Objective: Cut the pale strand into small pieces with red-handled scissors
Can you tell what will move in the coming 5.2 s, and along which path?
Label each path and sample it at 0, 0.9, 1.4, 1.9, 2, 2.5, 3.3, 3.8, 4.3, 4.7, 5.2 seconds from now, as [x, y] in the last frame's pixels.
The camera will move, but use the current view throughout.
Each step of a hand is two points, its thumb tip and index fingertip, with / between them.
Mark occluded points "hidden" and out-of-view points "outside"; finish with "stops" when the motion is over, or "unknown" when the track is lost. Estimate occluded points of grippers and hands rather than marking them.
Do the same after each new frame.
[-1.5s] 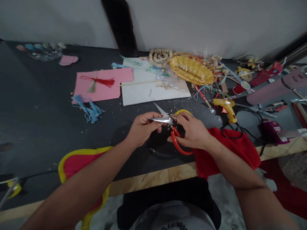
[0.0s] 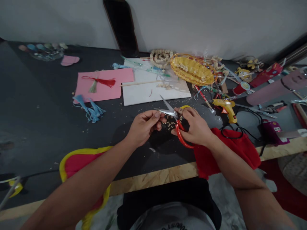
scissors with red and yellow handles: [176, 116] [176, 120] [176, 121] [176, 123] [175, 122] [176, 119] [179, 113] [176, 120] [179, 114] [177, 119] [176, 119]
left hand: [163, 115]/[163, 118] [166, 118]/[166, 121] [164, 118]/[163, 119] [164, 118]/[162, 122] [164, 117]/[162, 122] [164, 118]/[162, 117] [165, 117]/[162, 117] [163, 116]/[159, 115] [161, 114]/[159, 110] [163, 117]/[159, 115] [164, 120]/[161, 116]
right hand: [172, 132]/[174, 112] [173, 134]/[173, 115] [173, 136]/[173, 117] [173, 137]/[171, 119] [173, 134]/[172, 118] [173, 133]/[172, 113] [175, 125]/[176, 109] [174, 130]/[173, 116] [176, 124]/[177, 109] [174, 129]/[174, 112] [173, 131]/[173, 117]

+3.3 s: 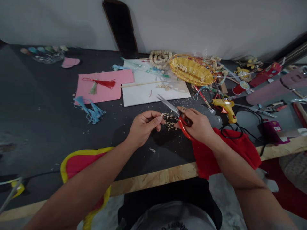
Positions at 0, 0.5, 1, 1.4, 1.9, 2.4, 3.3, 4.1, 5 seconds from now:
scissors with red and yellow handles: [179, 114] [175, 120] [179, 114] [176, 119] [176, 120] [177, 120] [174, 122] stops
left hand: [164, 118]/[162, 118] [162, 116]/[158, 115] [161, 115]/[159, 111] [163, 118]/[158, 116] [164, 120]/[161, 116] [163, 117]/[162, 116] [165, 121]/[163, 119] stops
right hand: [175, 125]/[176, 109] [174, 130]/[173, 116] [176, 124]/[177, 110] [174, 130]/[173, 113] [173, 131]/[173, 117] [173, 133]/[173, 115] [171, 134]/[171, 116] [169, 134]/[171, 118] [169, 136]/[171, 119]

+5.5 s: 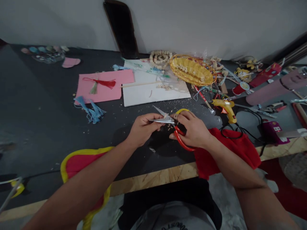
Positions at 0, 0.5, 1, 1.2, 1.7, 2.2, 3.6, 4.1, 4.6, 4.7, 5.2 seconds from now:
scissors with red and yellow handles: [174, 121] [174, 123] [174, 122] [174, 123] [174, 123] [174, 122] [175, 122] [173, 120] [188, 107] [188, 105] [179, 112]
thin pale strand: [165, 118] [165, 117] [165, 118] [165, 119] [165, 118] [165, 118] hidden hidden [152, 111] [153, 111] [157, 110]
left hand: [165, 124]/[165, 121] [165, 123]/[164, 121] [166, 125]/[165, 122] [166, 125]/[166, 123] [167, 124]/[165, 123] [166, 124]/[165, 122] [164, 120]/[164, 120] [165, 121]/[164, 121] [151, 111]/[151, 110] [151, 110]/[151, 109] [158, 112]/[155, 109]
right hand: [169, 136]/[171, 117] [170, 136]/[171, 119] [169, 137]/[172, 118] [169, 138]/[171, 119] [169, 137]/[170, 119] [169, 137]/[172, 118] [177, 128]/[172, 116] [178, 126]/[170, 115] [190, 114]/[187, 101] [188, 113]/[189, 100] [174, 126]/[180, 103]

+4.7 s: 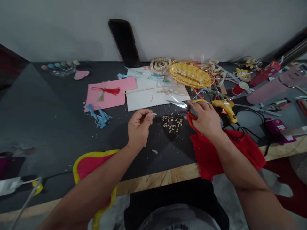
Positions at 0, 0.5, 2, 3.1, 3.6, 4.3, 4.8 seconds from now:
scissors with red and yellow handles: [187, 107] [179, 114] [173, 123] [177, 118] [174, 122] stops
thin pale strand: [154, 114] [157, 113] [162, 120] [161, 118] [163, 120] stops
left hand: [152, 113]/[152, 113] [158, 115]/[156, 112] [164, 120]/[162, 120] [162, 119]/[161, 120] [164, 123]/[163, 121] stops
right hand: [188, 115]/[188, 102] [175, 127]/[179, 106] [171, 134]/[170, 116] [173, 130]/[175, 112] [171, 135]/[171, 115] stops

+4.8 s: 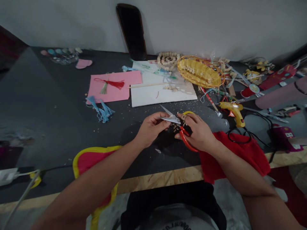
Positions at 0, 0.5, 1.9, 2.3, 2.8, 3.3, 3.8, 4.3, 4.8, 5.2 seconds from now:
left hand: [172, 122]/[170, 120] [172, 122]/[170, 122] [173, 123]/[170, 123] [173, 123]/[171, 123] [170, 125]/[170, 125] [172, 125]/[170, 128] [172, 124]/[171, 124] stops

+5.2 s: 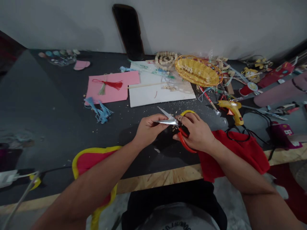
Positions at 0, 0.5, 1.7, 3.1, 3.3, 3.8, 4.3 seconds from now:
left hand: [170, 124]/[170, 123] [170, 124]/[170, 125] [172, 124]/[170, 123] [169, 124]/[170, 124] [169, 125]/[170, 125] [170, 123]/[169, 122] [167, 121]/[166, 118]
right hand: [173, 136]/[175, 118] [173, 138]/[175, 118] [174, 136]/[175, 120] [173, 137]/[176, 118] [174, 137]/[175, 119] [174, 135]/[175, 118] [174, 135]/[180, 114]

